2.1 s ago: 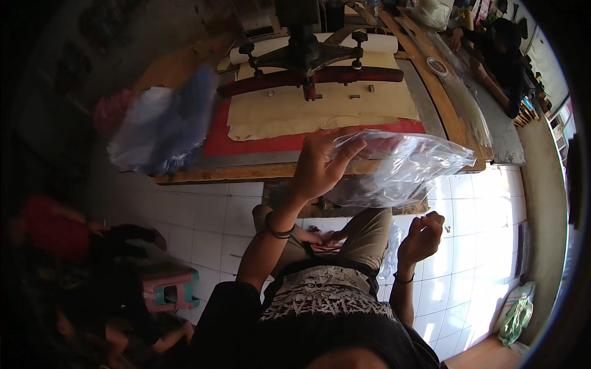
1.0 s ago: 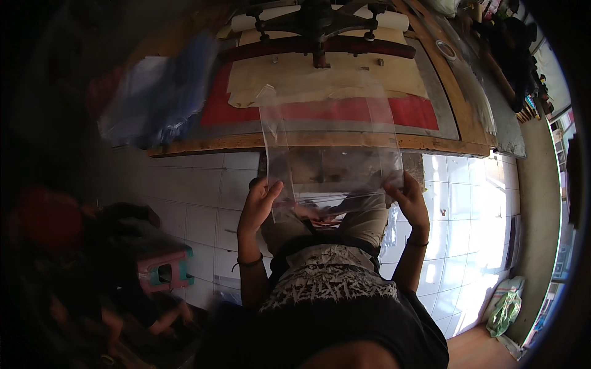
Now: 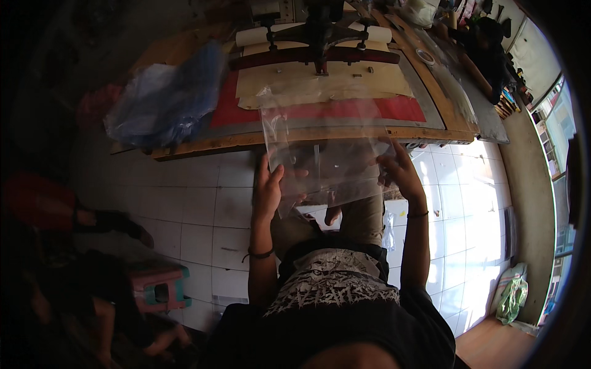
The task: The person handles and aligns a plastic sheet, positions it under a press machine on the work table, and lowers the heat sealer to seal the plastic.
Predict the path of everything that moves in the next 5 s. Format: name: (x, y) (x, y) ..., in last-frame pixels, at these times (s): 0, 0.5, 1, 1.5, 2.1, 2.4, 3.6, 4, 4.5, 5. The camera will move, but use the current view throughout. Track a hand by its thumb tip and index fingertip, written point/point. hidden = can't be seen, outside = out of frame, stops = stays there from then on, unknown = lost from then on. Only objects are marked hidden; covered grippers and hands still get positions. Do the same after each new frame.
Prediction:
clear plastic bag: (325, 143) (323, 144) (342, 133) (437, 115) (445, 70) (431, 56) (408, 57) (402, 61) (394, 66) (389, 68)
left hand: (281, 162)/(276, 147) (276, 154)/(275, 136) (295, 140)/(293, 124) (377, 150)/(367, 121) (345, 122)/(346, 116) (345, 121)/(346, 116) (345, 118)/(344, 114) (345, 119)/(346, 115) (346, 121)/(346, 116) (356, 104)/(355, 91)
right hand: (383, 158)/(383, 139) (384, 143)/(381, 125) (399, 148)/(397, 130) (471, 181)/(483, 169) (457, 103)/(467, 98) (440, 83)/(450, 78) (433, 89)/(439, 81) (428, 83)/(433, 74) (421, 79)/(423, 70) (422, 80)/(424, 68)

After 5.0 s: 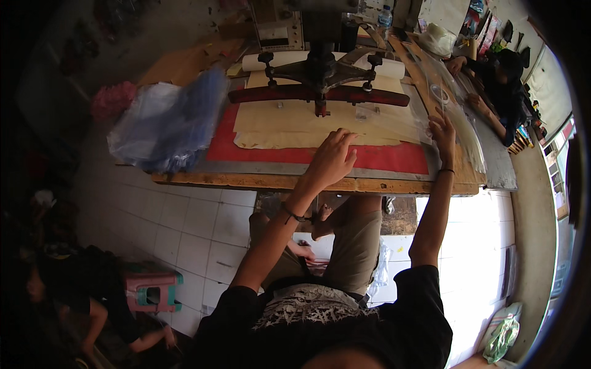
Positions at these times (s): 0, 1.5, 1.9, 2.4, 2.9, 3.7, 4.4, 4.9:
clear plastic bag: (397, 106) (399, 107) (391, 108) (371, 100) (374, 108) (333, 116) (336, 113) (338, 113)
left hand: (353, 150)/(354, 136) (363, 111)/(366, 113) (360, 116)/(354, 110) (333, 108)/(326, 99) (339, 122)/(326, 102) (288, 120)/(281, 105) (290, 113)/(290, 109) (293, 116)/(297, 108)
right hand: (431, 123)/(435, 108) (429, 124)/(432, 114) (425, 124)/(430, 113) (405, 112)/(410, 102) (405, 118)/(408, 107) (374, 124)/(375, 107) (378, 118)/(380, 106) (380, 119)/(379, 104)

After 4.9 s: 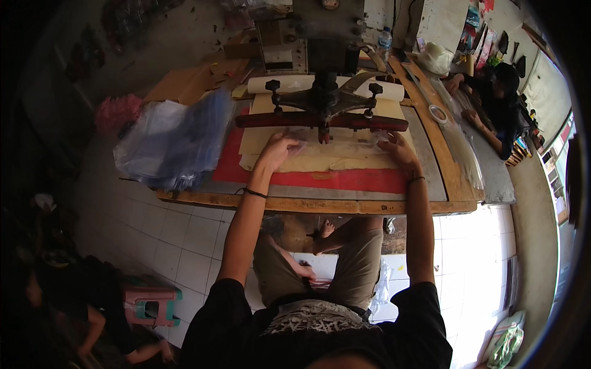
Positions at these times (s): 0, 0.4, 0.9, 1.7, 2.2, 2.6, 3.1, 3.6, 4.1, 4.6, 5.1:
clear plastic bag: (339, 137) (337, 134) (339, 130) (335, 130) (338, 128) (338, 130) (333, 132) (336, 130) (333, 119) (340, 120) (333, 117)
left hand: (296, 140)/(300, 132) (295, 131)/(300, 129) (297, 129)/(303, 123) (301, 131)/(306, 125) (299, 124)/(301, 116) (298, 133)/(302, 127) (301, 135)/(301, 129) (303, 137)/(303, 131) (303, 134)/(304, 130) (303, 132)/(309, 128) (301, 134)/(299, 130)
right hand: (379, 142)/(378, 126) (378, 134)/(378, 127) (376, 135)/(376, 131) (378, 134)/(379, 129) (378, 130)/(378, 125) (380, 136)/(380, 127) (372, 140)/(370, 128) stops

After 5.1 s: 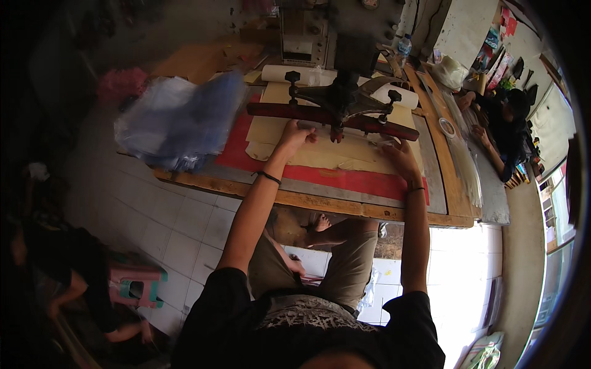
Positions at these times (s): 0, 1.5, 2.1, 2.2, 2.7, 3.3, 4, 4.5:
clear plastic bag: (349, 115) (329, 99) (335, 102) (338, 100) (333, 111) (352, 108) (350, 98) (360, 112)
left hand: (314, 128)/(312, 124) (284, 72)/(286, 74) (317, 90)/(308, 92) (316, 88)/(311, 87) (312, 88)/(312, 84) (303, 79)/(303, 77) (302, 69)/(302, 69) (306, 65)/(305, 66)
right hand: (387, 141)/(385, 134) (388, 159)/(396, 164) (403, 183)/(406, 190) (418, 164)/(420, 170) (392, 120)/(388, 109) (383, 118)/(381, 112) (384, 112)/(382, 103) (385, 111)/(384, 108)

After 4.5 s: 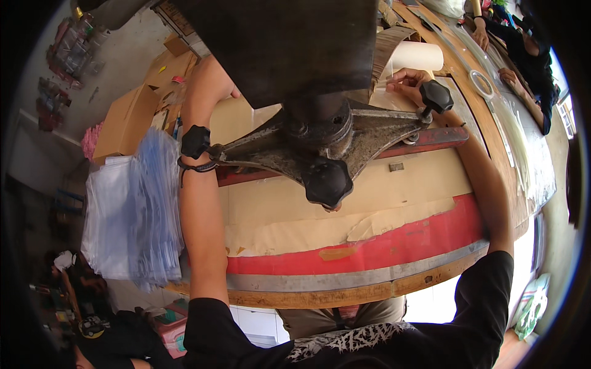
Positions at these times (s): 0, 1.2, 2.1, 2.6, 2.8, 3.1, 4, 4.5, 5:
clear plastic bag: (356, 100) (329, 80) (336, 104) (342, 145) (346, 143) (350, 142) (313, 143) (350, 142) (349, 143)
left hand: (242, 65)/(243, 64) (165, 105)/(175, 113) (287, 207)/(270, 175) (295, 194)/(268, 167) (299, 193)/(275, 166) (299, 196)/(278, 168) (304, 202)/(273, 170) (305, 201)/(281, 164) (304, 199)/(275, 162)
right hand: (392, 86)/(390, 81) (405, 74)/(400, 70) (419, 203)/(403, 174) (405, 183)/(403, 151) (403, 180)/(405, 146) (405, 179)/(406, 147) (404, 191)/(408, 149) (399, 194)/(408, 153) (395, 190)/(403, 147)

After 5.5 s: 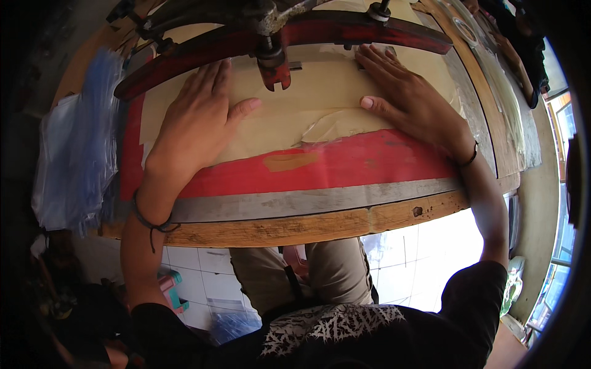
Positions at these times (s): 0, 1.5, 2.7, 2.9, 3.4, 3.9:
clear plastic bag: (300, 52) (274, 61) (308, 56) (306, 58) (301, 58) (313, 54)
left hand: (252, 101)/(221, 61) (257, 114)/(227, 77) (260, 111)/(232, 68) (256, 111)/(232, 68) (253, 100)/(231, 66) (261, 97)/(231, 61)
right hand: (363, 103)/(366, 55) (373, 94)/(369, 54) (367, 100)/(365, 56) (365, 98)/(366, 56) (367, 90)/(369, 58) (370, 97)/(369, 56)

